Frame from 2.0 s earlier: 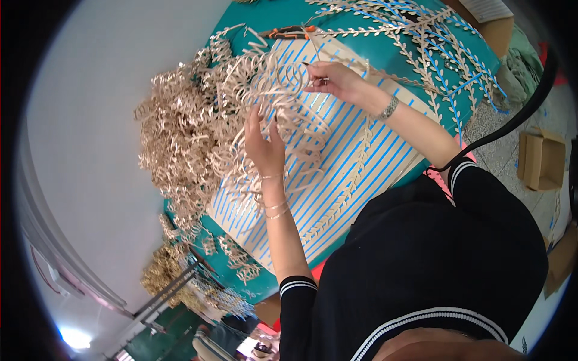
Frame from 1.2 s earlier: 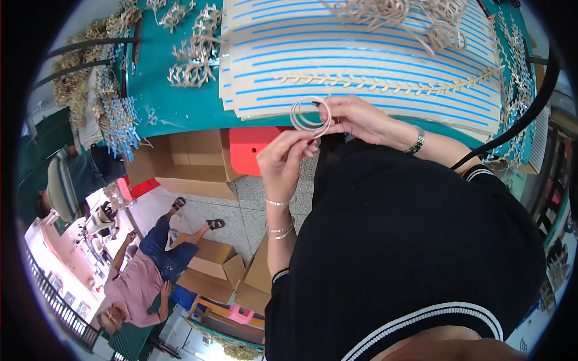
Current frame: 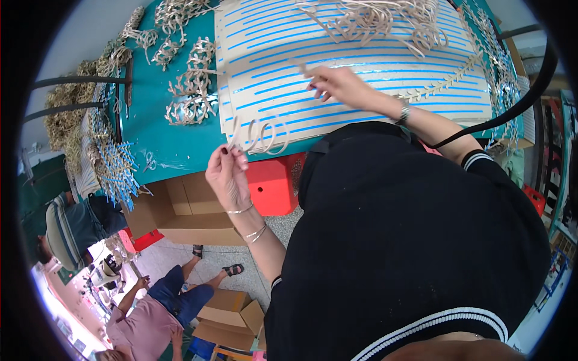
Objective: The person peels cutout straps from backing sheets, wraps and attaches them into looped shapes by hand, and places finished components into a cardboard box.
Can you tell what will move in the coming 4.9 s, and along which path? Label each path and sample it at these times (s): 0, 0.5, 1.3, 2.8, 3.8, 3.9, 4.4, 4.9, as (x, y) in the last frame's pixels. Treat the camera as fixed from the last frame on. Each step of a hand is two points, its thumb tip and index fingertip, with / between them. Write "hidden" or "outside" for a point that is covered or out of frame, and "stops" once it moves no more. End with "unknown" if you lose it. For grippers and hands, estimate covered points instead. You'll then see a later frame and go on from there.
beige spiral coiled strip: (259, 135) (313, 107) (313, 95) (332, 96) (328, 91) stops
beige leaf-shaped cutout strap: (402, 96) (406, 88) (408, 87) (417, 89) (414, 90) (414, 91) (409, 98) (417, 99)
left hand: (223, 151)/(229, 145) (290, 106)/(295, 101) (288, 93)/(291, 87) (306, 86)/(314, 78) (303, 79)/(311, 75) (301, 77)/(308, 74) (306, 65)/(309, 65) (302, 64)/(305, 62)
right hand: (318, 80)/(308, 77) (315, 97)/(318, 99) (310, 94)/(313, 95) (336, 90)/(325, 80) (333, 87)/(319, 63) (331, 86)/(321, 54) (334, 87)/(331, 57) (343, 74)/(339, 57)

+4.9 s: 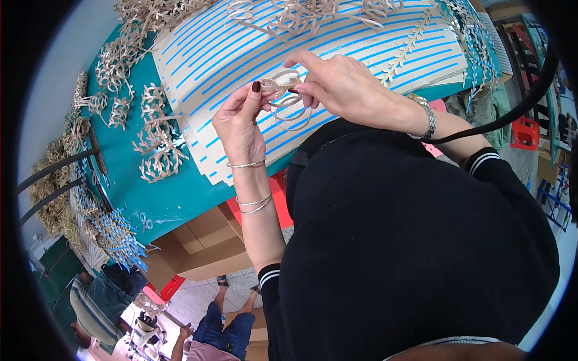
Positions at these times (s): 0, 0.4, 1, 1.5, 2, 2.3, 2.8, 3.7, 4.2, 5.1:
beige spiral coiled strip: (291, 103) (287, 104) (288, 116) (280, 107) (244, 106) (226, 126) (243, 127) (271, 126) (277, 134) (210, 93)
beige leaf-shaped cutout strap: (389, 74) (406, 65) (406, 61) (401, 62) (394, 75) (384, 75) (385, 78) (400, 59) (392, 52) (376, 81)
left hand: (255, 85)/(258, 80) (246, 87)/(253, 84) (236, 97)/(238, 74) (214, 117)/(245, 107) (252, 115)/(246, 102) (220, 140)/(219, 131) (217, 147)/(219, 138) (225, 144)/(231, 137) (220, 138)/(227, 129) (214, 117)/(216, 112)
right hand: (303, 81)/(292, 62) (290, 87)/(293, 91) (278, 90)/(278, 98) (292, 106)/(288, 106) (279, 125)/(248, 102) (290, 112)/(268, 89) (289, 112)/(283, 114) (287, 83)/(275, 82) (283, 105)/(267, 113) (256, 114)/(234, 72)

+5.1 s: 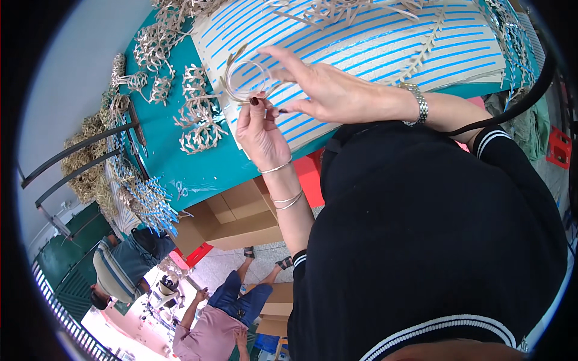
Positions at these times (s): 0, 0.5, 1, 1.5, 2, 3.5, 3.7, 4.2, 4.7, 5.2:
beige spiral coiled strip: (247, 79) (221, 95) (224, 97) (241, 94) (251, 91) (300, 89) (294, 87) (300, 102) (306, 109) (270, 122)
beige leaf-shaped cutout strap: (405, 75) (287, 97) (280, 94) (286, 81) (291, 75) (301, 77) (297, 84) (300, 99) (306, 102) (294, 101)
left hand: (251, 101)/(253, 96) (209, 119)/(217, 111) (203, 124)/(212, 116) (214, 126)/(216, 115) (228, 117)/(233, 113) (243, 101)/(241, 91) (292, 101)/(285, 81) (292, 113)/(292, 110) (300, 113)/(302, 110) (266, 128)/(261, 123)
right hand: (290, 100)/(269, 61) (302, 119)/(281, 89) (301, 89)/(298, 82) (305, 74)/(301, 67) (310, 61)/(310, 56) (310, 77)/(307, 73) (304, 84)/(303, 81) (309, 98)/(303, 87) (317, 96)/(306, 87) (332, 66)/(325, 45)

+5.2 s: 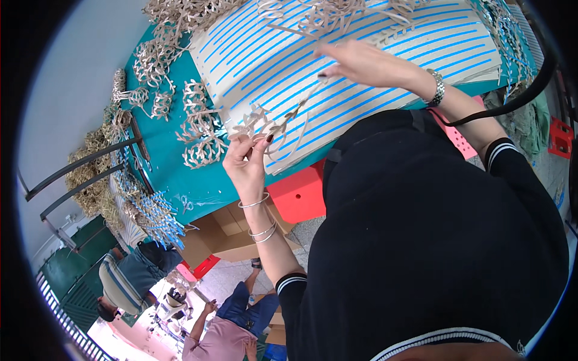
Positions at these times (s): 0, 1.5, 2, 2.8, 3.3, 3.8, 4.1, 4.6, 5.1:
beige spiral coiled strip: (271, 135) (291, 138) (295, 97) (294, 110) (278, 125) (285, 125) (288, 127) (299, 120) (306, 101)
beige leaf-shaped cutout strap: (294, 113) (282, 128) (288, 86) (294, 105) (286, 116) (284, 115) (281, 115) (287, 106) (298, 89)
left hand: (268, 141)/(262, 136) (268, 142)/(269, 140) (293, 112)/(293, 96) (301, 122)/(298, 122) (277, 135)/(273, 128) (276, 139)/(270, 131) (278, 143)/(271, 135) (284, 140)/(278, 123) (296, 96)/(289, 83)
right hand: (330, 76)/(322, 55) (302, 113)/(297, 115) (306, 93)/(306, 90) (321, 108)/(297, 89) (317, 99)/(312, 93) (319, 94)/(325, 94) (317, 102)/(323, 99) (323, 105)/(329, 107) (329, 91)/(321, 99)

